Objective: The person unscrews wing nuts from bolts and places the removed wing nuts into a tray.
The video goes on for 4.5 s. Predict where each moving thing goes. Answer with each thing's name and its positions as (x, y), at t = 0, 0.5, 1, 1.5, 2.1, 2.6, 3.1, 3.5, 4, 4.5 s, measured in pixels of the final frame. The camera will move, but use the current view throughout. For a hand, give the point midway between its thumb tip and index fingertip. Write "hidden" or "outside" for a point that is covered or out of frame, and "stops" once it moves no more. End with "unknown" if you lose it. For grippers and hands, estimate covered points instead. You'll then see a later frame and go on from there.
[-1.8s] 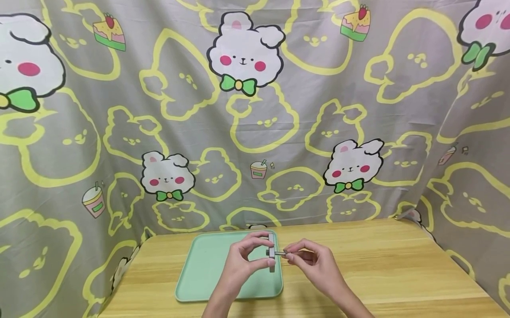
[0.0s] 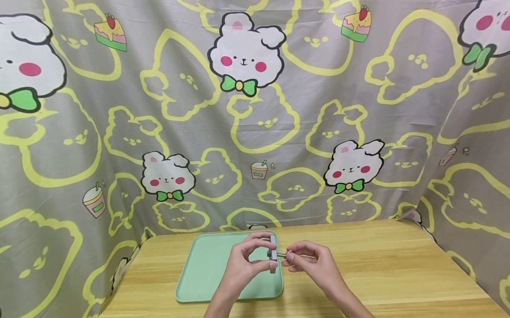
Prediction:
square metal plate with bolt: (273, 254) (270, 252) (269, 251) (268, 251) (272, 254) (273, 255) (266, 251) (254, 266) (237, 296) (230, 303)
small metal wing nut: (288, 256) (286, 254) (285, 251) (284, 252) (288, 256) (289, 259) (290, 253) (291, 262) (267, 263) (247, 260)
left hand: (277, 257) (273, 254) (270, 252) (270, 252) (275, 256) (277, 259) (269, 253) (257, 266) (240, 296) (231, 296)
right hand: (288, 255) (287, 260) (286, 263) (285, 263) (289, 252) (289, 256) (292, 253) (289, 262) (266, 266) (247, 262)

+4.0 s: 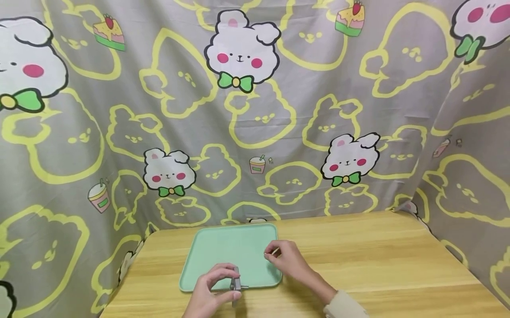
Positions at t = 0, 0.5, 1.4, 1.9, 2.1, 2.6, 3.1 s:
square metal plate with bolt: (237, 284) (231, 291) (237, 293) (257, 297) (262, 297) (272, 301) (273, 306)
small metal wing nut: (266, 254) (247, 251) (242, 251) stops
left hand: (240, 285) (232, 285) (241, 293) (257, 296) (261, 299) (269, 305) (268, 311)
right hand: (265, 257) (247, 254) (249, 252) (271, 258) (284, 260) (311, 262) (330, 262)

